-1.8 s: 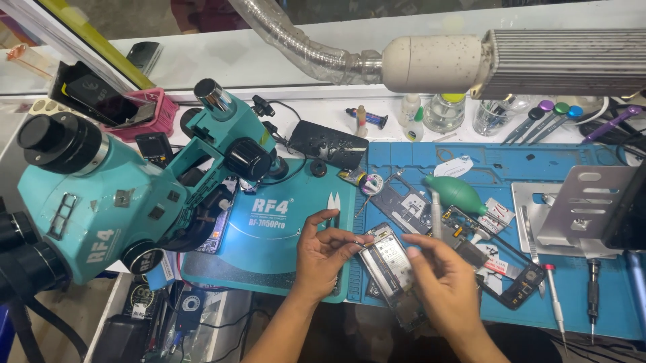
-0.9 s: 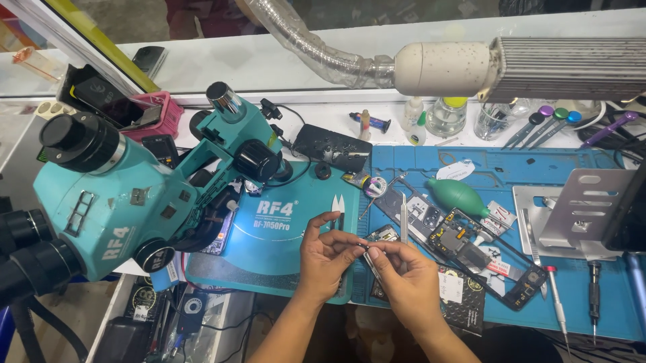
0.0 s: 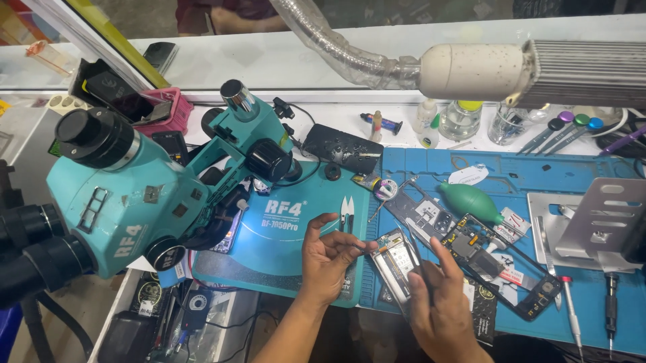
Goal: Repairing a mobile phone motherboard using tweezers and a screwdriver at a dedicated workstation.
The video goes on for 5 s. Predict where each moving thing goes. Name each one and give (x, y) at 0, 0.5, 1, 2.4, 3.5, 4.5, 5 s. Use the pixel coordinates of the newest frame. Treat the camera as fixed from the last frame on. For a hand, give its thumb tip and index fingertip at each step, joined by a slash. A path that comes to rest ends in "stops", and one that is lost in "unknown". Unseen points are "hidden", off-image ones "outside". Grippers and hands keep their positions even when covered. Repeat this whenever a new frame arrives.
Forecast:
metal tweezers: (417, 260) (408, 278) (405, 280) (402, 281) (410, 280) (461, 262) (455, 257)
tiny phone component: (367, 249) (372, 254) (379, 259) (378, 261) (373, 257) (373, 252) (378, 258)
left hand: (359, 247)/(339, 217) (364, 256)/(346, 227) (371, 260)/(352, 233) (372, 261)/(353, 233) (367, 254)/(344, 222) (368, 255)/(342, 211) (374, 258)/(341, 203)
right hand: (414, 282)/(429, 247) (427, 306)/(426, 281) (427, 306)/(421, 280) (421, 304)/(419, 285) (423, 300)/(421, 281) (441, 261)/(439, 251) (441, 257)/(436, 252)

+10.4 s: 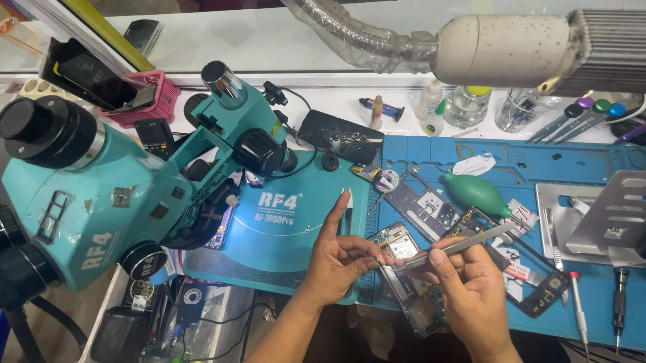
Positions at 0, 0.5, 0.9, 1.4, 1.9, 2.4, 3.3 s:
metal tweezers: (456, 247) (455, 247) (455, 247) (431, 273) (413, 258) (408, 280) (391, 279)
tiny phone component: (382, 261) (380, 260) (379, 260) (366, 248) (370, 251) (368, 255) (365, 256)
left hand: (377, 261)/(345, 193) (377, 260)/(344, 194) (377, 260)/(345, 193) (364, 247)/(325, 191) (368, 250)/(328, 191) (367, 255)/(328, 191) (364, 255)/(329, 190)
right hand: (436, 253)/(431, 246) (436, 254)/(431, 246) (437, 253)/(432, 245) (422, 262)/(410, 259) (379, 260)/(375, 261) (374, 265)/(375, 257) (369, 270)/(373, 260)

